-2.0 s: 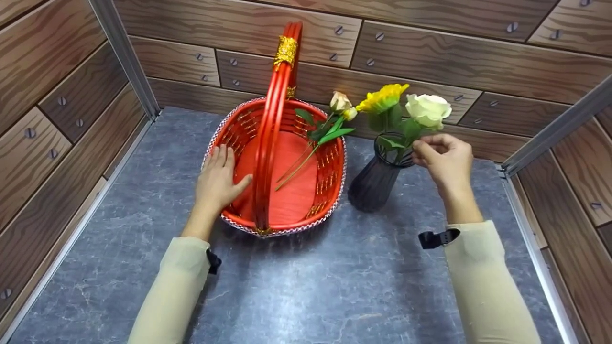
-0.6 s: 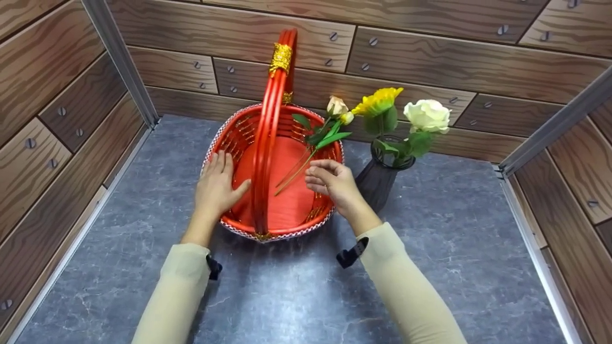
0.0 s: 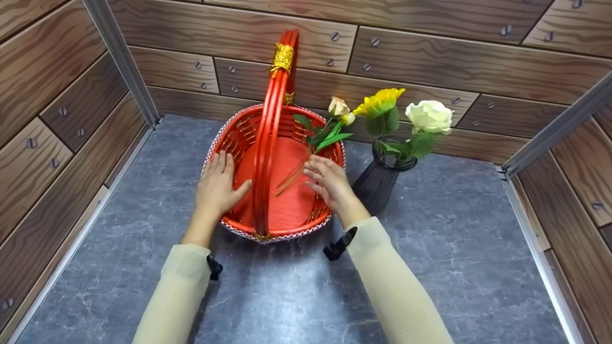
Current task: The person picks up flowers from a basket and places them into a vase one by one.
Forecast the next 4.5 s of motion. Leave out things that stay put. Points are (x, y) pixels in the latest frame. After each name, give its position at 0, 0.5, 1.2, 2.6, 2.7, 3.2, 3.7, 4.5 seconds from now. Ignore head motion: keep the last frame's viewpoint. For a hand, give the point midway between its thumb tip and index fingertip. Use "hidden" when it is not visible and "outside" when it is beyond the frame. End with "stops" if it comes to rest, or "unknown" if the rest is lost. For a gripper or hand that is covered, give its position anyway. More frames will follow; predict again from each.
yellow-white tulip: (321, 145) (321, 145) (321, 145) (321, 147) (320, 147) (321, 146) (323, 146) (334, 146)
right hand: (320, 165) (324, 164) (318, 167) (319, 166) (318, 165) (319, 166) (322, 168) (335, 174)

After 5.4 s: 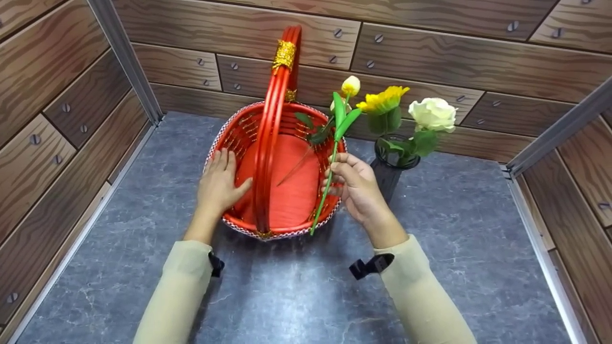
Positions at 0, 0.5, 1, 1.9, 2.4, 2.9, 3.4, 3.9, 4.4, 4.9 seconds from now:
yellow-white tulip: (338, 139) (350, 133) (397, 129) (476, 119) (498, 122) (470, 124) (436, 124) (449, 132) (451, 142) (425, 157)
right hand: (340, 170) (349, 167) (388, 160) (452, 143) (467, 143) (441, 150) (422, 155) (426, 152) (419, 163) (415, 178)

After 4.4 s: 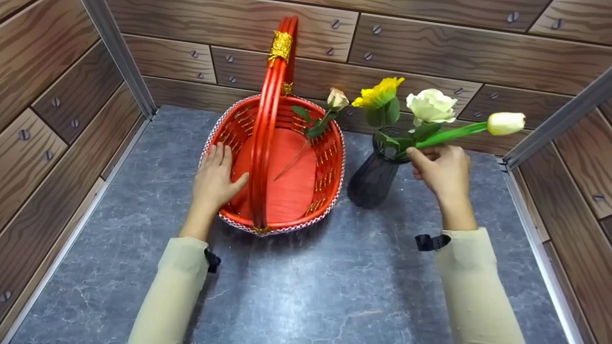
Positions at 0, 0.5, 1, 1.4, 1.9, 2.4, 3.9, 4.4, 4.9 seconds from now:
yellow-white tulip: (449, 136) (419, 149) stops
peach rose: (318, 127) (318, 127) (318, 127) (318, 127) (318, 127) (318, 127) (321, 127) (303, 119) (312, 115)
right hand: (417, 157) (413, 171) (363, 170) (335, 154) (325, 143) (318, 145) (315, 145) (308, 140) (316, 144)

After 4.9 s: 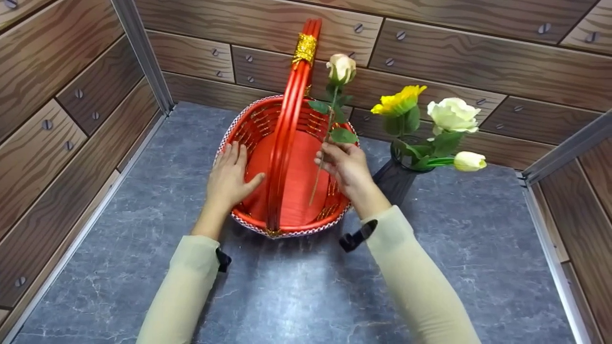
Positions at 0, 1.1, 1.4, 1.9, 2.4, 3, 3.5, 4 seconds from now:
peach rose: (331, 119) (361, 124) (365, 121) (386, 110) (386, 112) (379, 133) (384, 129) hidden
right hand: (333, 149) (383, 145) (392, 138) (403, 136) (404, 144) (402, 151) (398, 149) unknown

